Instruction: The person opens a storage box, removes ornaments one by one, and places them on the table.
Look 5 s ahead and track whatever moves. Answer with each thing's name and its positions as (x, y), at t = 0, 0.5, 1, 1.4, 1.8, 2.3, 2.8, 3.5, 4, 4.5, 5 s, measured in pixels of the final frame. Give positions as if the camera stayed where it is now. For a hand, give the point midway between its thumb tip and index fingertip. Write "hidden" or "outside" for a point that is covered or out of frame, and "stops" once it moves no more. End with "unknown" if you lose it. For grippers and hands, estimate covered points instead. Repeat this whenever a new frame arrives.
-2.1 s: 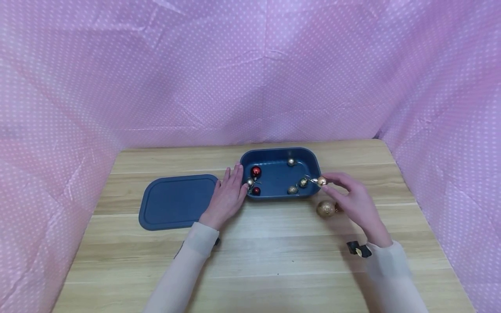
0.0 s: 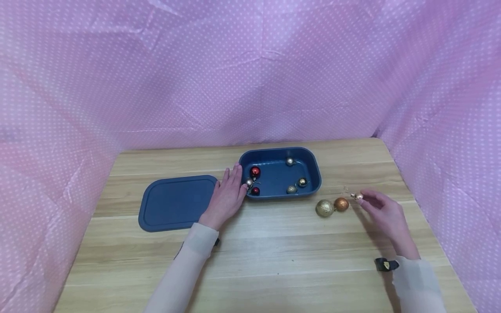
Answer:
right hand: (362, 198) (362, 201) (359, 202) (358, 203) (358, 203) (360, 201) (350, 189) (296, 181) (270, 178) (258, 179) (254, 182)

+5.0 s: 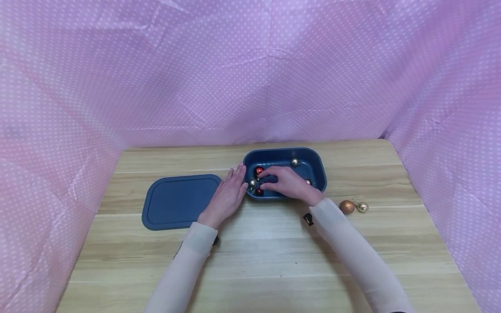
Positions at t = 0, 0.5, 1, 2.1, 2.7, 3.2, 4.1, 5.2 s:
small dark red ball ornament: (259, 192) hidden hidden (267, 183) (279, 181) (291, 183) (306, 195) (345, 204)
right hand: (258, 182) (255, 188) (254, 191) (263, 182) (277, 181) (289, 185) (306, 196) (346, 208)

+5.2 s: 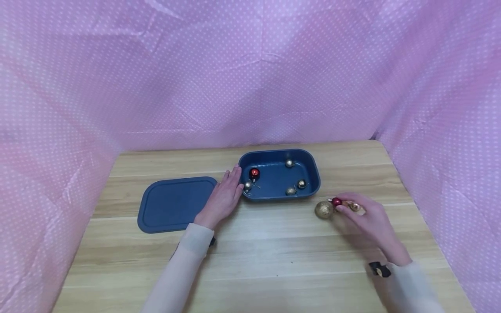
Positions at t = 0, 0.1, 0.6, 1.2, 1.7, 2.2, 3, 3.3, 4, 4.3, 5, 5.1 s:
small dark red ball ornament: (337, 202) (346, 200) (371, 202) (369, 205) stops
right hand: (339, 206) (349, 204) (373, 203) (371, 206) (372, 205) (370, 195) (315, 182) (294, 181) (262, 168) (256, 170) (251, 174) (251, 174)

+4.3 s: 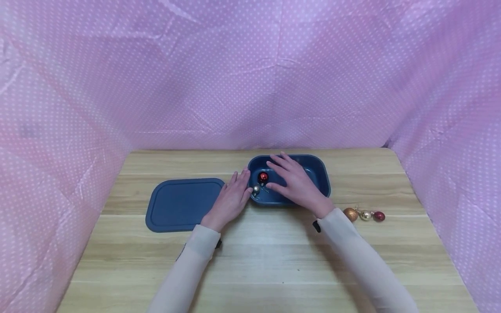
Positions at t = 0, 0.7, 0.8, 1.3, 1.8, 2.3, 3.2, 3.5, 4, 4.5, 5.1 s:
shiny bright red ball ornament: (263, 177) (263, 177) (263, 177) (263, 177) (263, 177) (263, 178) (270, 171) (275, 168) (286, 173) (297, 184) (310, 208)
right hand: (266, 175) (260, 178) (260, 178) (263, 177) (261, 177) (259, 178) (267, 171) (273, 169) (285, 174) (296, 187) (311, 211)

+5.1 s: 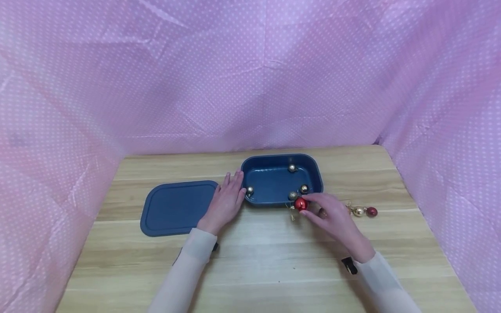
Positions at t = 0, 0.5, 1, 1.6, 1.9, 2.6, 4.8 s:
shiny bright red ball ornament: (301, 204) (306, 212) (306, 215) (306, 217) stops
right hand: (302, 208) (307, 216) (305, 220) (305, 221) (310, 216) (286, 195) unknown

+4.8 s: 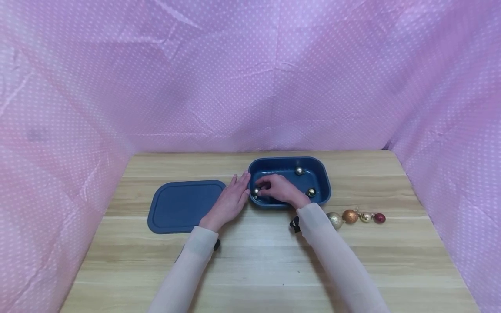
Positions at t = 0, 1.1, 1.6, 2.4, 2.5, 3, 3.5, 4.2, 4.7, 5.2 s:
small pale gold ball ornament: hidden (266, 183) (277, 182) (291, 200) (292, 203) (294, 218) (291, 221) stops

